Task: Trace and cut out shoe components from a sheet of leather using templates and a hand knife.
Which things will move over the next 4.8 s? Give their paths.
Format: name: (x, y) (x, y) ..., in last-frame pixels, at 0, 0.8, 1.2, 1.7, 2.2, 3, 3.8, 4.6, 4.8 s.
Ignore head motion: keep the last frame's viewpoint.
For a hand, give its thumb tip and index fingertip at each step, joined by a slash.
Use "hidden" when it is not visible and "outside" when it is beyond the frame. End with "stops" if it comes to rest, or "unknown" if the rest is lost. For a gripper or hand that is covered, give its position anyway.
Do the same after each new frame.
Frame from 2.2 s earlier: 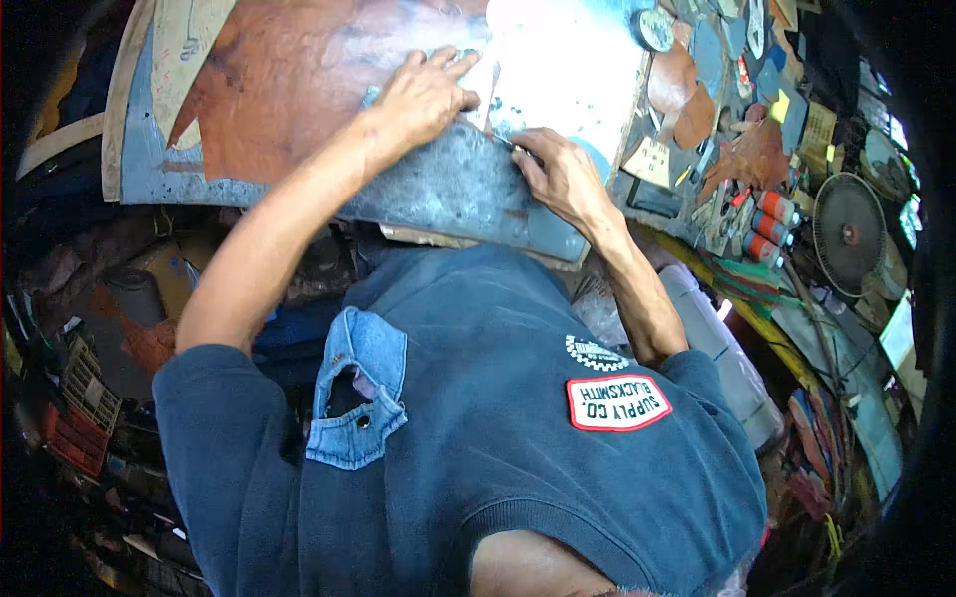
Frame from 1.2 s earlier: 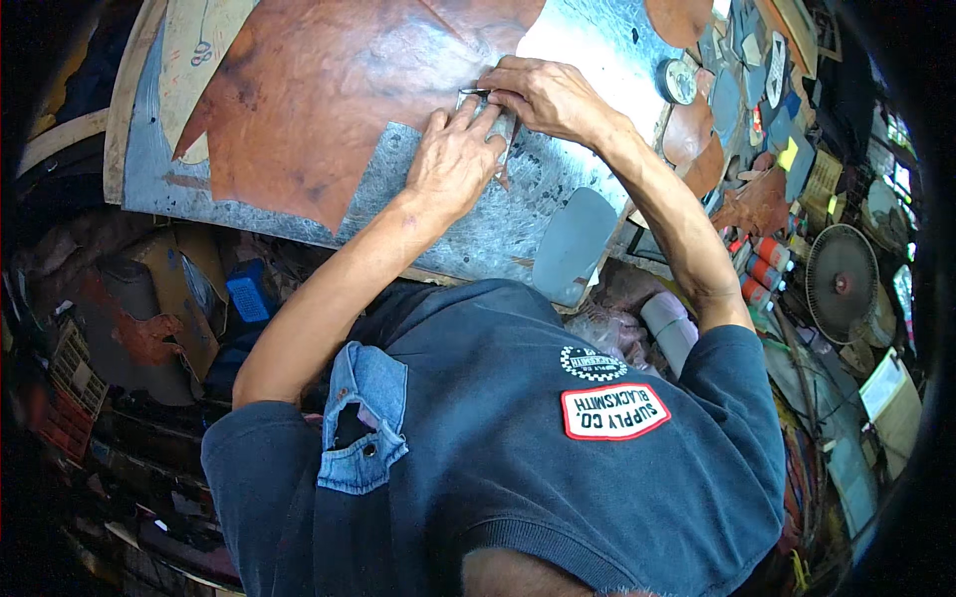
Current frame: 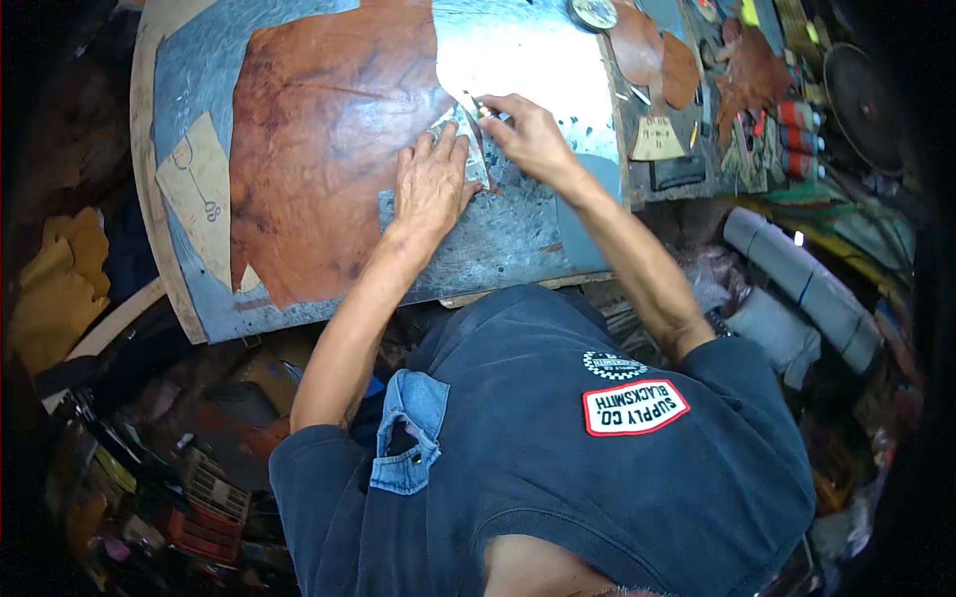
hand knife with dark handle: (484, 110) (481, 133) (500, 208) (505, 210) (499, 229) (496, 135) (619, 187) (653, 237) (616, 243)
small shiny metal template: (465, 146) (465, 146) (465, 146) (465, 146) (467, 148) (460, 141) (575, 175) (658, 133) (658, 133)
left hand: (473, 185)/(465, 137) (471, 181)/(467, 134) (474, 179)/(464, 135) (476, 174)/(464, 128) (457, 145)/(452, 110) (442, 219)/(432, 175) (425, 225)/(423, 182) (426, 227)/(423, 180) (451, 229)/(443, 185)
right hand: (486, 118)/(482, 98) (481, 136)/(481, 120) (499, 213)/(501, 197) (497, 212)/(503, 198) (493, 238)/(498, 220) (469, 143)/(483, 141) (600, 177)/(595, 170) (659, 203)/(650, 197) (601, 213)/(595, 202)

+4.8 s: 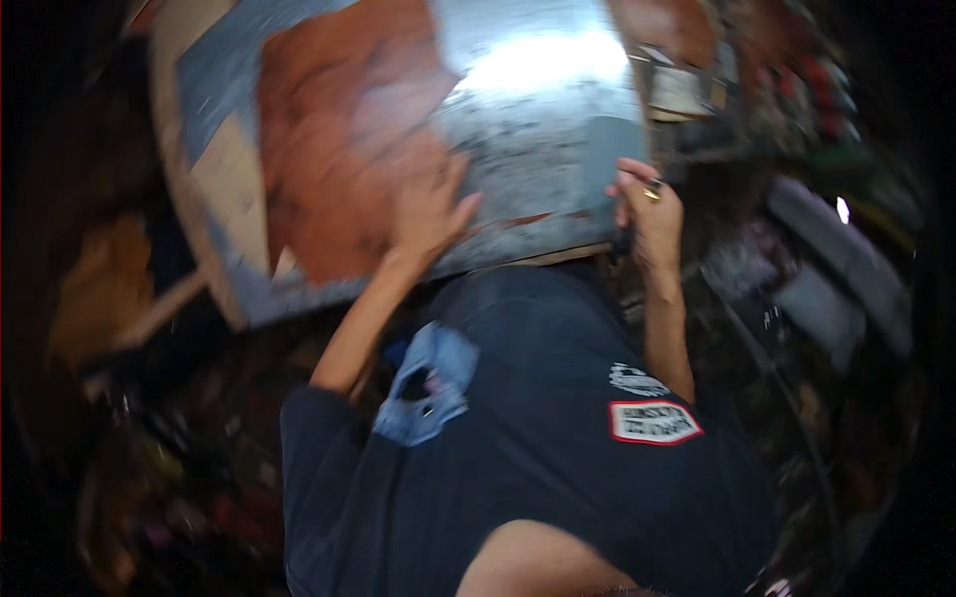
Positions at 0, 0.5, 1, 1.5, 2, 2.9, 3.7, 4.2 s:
large brown leather sheet: (351, 134) (351, 134) (363, 130) (384, 127) (391, 143) (393, 136) (400, 126) (411, 102)
hand knife with dark handle: (642, 206) (540, 223) (463, 251) (492, 248) (489, 259) (491, 257) (509, 226) (640, 200)
left hand: (477, 202)/(465, 159) (518, 284)/(524, 250) (286, 218)/(262, 204) (308, 209)/(311, 190) (313, 234)/(319, 217) (320, 247)/(325, 241) (329, 223)/(333, 215) (337, 212)/(320, 181)
right hand: (624, 176)/(619, 165) (518, 212)/(517, 192) (445, 252)/(452, 228) (461, 228)/(470, 210) (469, 256)/(477, 263) (487, 264)/(496, 258) (506, 229)/(512, 226) (605, 187)/(665, 169)

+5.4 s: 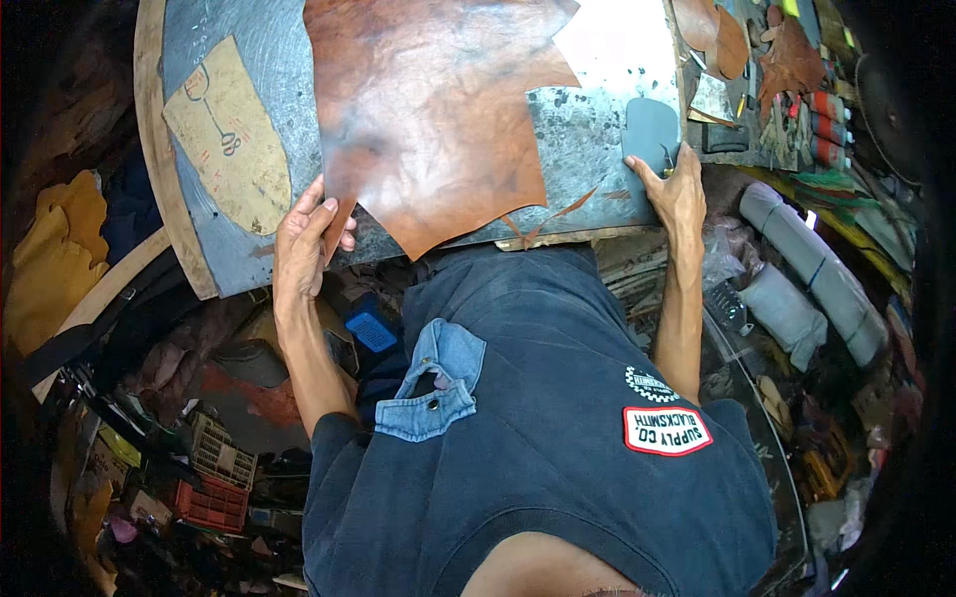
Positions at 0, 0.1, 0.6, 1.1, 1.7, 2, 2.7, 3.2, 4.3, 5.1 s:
hand knife with dark handle: (668, 167) (666, 166) (672, 157) (682, 149) (704, 166) (642, 179) (607, 187) (608, 188) (616, 162) (559, 137)
grey-blue rounded template: (651, 137) (651, 137) (651, 137) (647, 130) (612, 123) (551, 158) (525, 175) (526, 176) (526, 143) (477, 148)
left hand: (334, 199)/(330, 174) (333, 200)/(330, 172) (353, 212)/(338, 187) (526, 251)/(542, 236) (573, 296)/(588, 265) (375, 193)/(344, 159) (310, 178)/(307, 160) (353, 190)/(351, 155) (333, 180)/(318, 157) (322, 187)/(307, 168)
right hand: (631, 160)/(684, 146) (629, 160)/(684, 145) (636, 152)/(691, 133) (643, 148)/(693, 127) (682, 131)/(683, 118) (619, 150)/(619, 138) (584, 163)/(584, 154) (585, 165)/(584, 155) (591, 136)/(587, 124) (530, 126)/(528, 118)

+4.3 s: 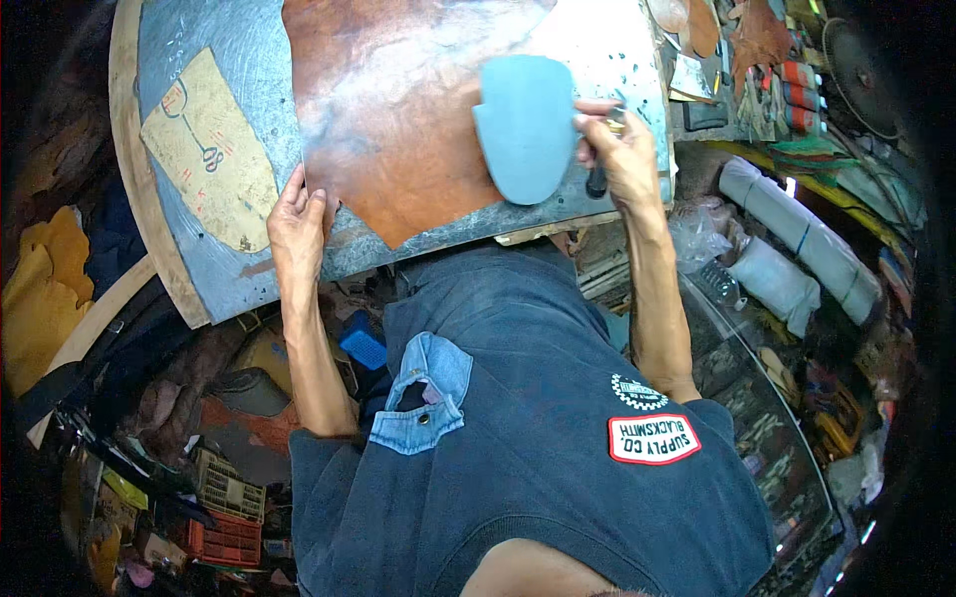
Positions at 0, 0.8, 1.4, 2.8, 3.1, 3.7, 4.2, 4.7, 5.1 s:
large brown leather sheet: (403, 97) (400, 96) (401, 101) (411, 49) (406, 34) stops
hand knife with dark handle: (608, 145) (548, 126) (549, 120) (657, 225) (657, 192) (709, 61) (722, 64) (689, 90) (685, 10)
grey-blue rounded template: (526, 128) (475, 137) (477, 133) (602, 187) (591, 163) (449, 144) (426, 146) stops
tongue-shaped brown leather piece: (702, 27) (702, 27) (702, 27) (702, 27) (702, 27) (702, 27) (699, 25) (629, 32) (596, 29)
tongue-shaped brown leather piece: (668, 13) (668, 13) (668, 13) (668, 13) (668, 13) (668, 13) (668, 13) (668, 13) outside
left hand: (321, 189)/(303, 168) (310, 198)/(293, 180) (311, 195)/(297, 175) (514, 136)/(494, 80) (535, 215)/(534, 165) (423, 156)/(415, 138) (403, 150)/(385, 136) stops
right hand: (581, 121)/(576, 110) (519, 117)/(515, 111) (521, 115)/(518, 108) (648, 195)/(641, 187) (639, 167)/(632, 159) (685, 45)/(694, 55) (705, 43)/(708, 48) (670, 65)/(665, 65) (663, 6)/(682, 11)

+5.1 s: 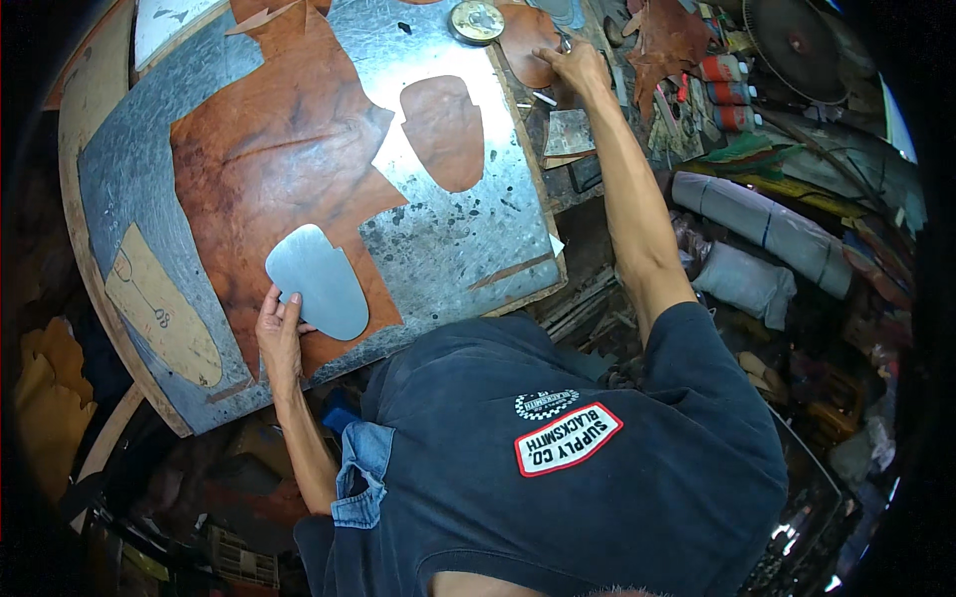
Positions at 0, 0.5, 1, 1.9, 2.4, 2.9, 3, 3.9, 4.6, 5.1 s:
hand knife with dark handle: (566, 48) (605, 67) (563, 221) (550, 315) (515, 336) (526, 352) (529, 348) (419, 372) (459, 352) (542, 311)
grey-blue rounded template: (318, 282) (317, 286) (316, 289) (504, 259) (460, 292) (483, 302) (486, 299) (341, 355) (393, 328) (470, 264)
tongue-shaped brown leather piece: (527, 45) (548, 46) (498, 193) stops
left hand: (295, 293)/(287, 276) (295, 299)/(285, 283) (290, 303)/(285, 285) (328, 308)/(315, 280) (416, 363)/(411, 326) (310, 338)/(302, 322) (314, 337)/(305, 320) (297, 340)/(295, 319) (373, 374)/(364, 332) (330, 277)/(300, 242)
right hand: (539, 52)/(565, 48) (577, 57)/(583, 55) (535, 208)/(537, 209) (525, 293)/(530, 272) (494, 322)/(494, 310) (509, 334)/(506, 320) (511, 333)/(509, 319) (394, 374)/(382, 354) (430, 346)/(435, 321) (512, 284)/(518, 246)

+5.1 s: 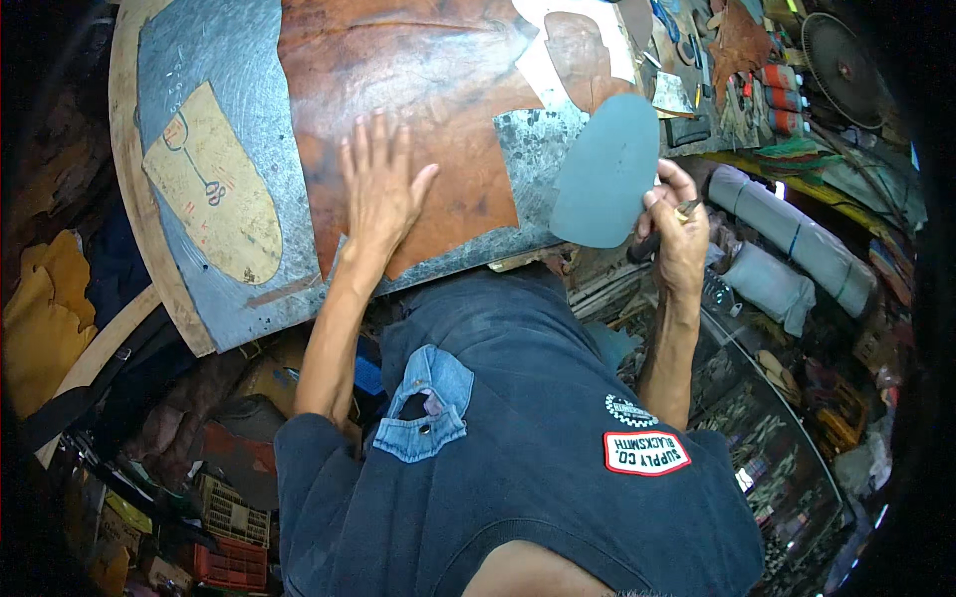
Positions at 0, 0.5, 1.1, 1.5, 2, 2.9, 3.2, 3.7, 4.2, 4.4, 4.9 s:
large brown leather sheet: (400, 112) (400, 112) (408, 79) (410, 69) (332, 111) (329, 122) (326, 133) (327, 131) (328, 125) (332, 115) (332, 117)
hand knife with dark handle: (669, 224) (623, 227) (602, 206) (601, 200) (592, 193) (605, 195) (610, 194) (610, 196) (608, 174) (655, 152) (620, 112)
grey-blue rounded template: (606, 172) (557, 201) (541, 200) (544, 197) (540, 191) (547, 183) (551, 179) (552, 180) (552, 169) (602, 134) (605, 126)
left hand: (439, 171)/(413, 128) (387, 196)/(363, 164) (288, 160)/(276, 154) (307, 156)/(301, 141) (252, 189)/(250, 174) (258, 184)/(260, 161) (260, 187)/(256, 160) (261, 184)/(259, 158) (254, 188)/(247, 163) (251, 189)/(243, 169) (249, 192)/(241, 169)
right hand: (648, 194)/(651, 164) (599, 208)/(595, 192) (580, 198)/(572, 189) (581, 193)/(575, 185) (579, 187)/(571, 180) (584, 176)/(579, 168) (589, 174)/(584, 166) (590, 172)/(586, 163) (592, 163)/(584, 153) (637, 135)/(630, 123) (613, 109)/(623, 93)

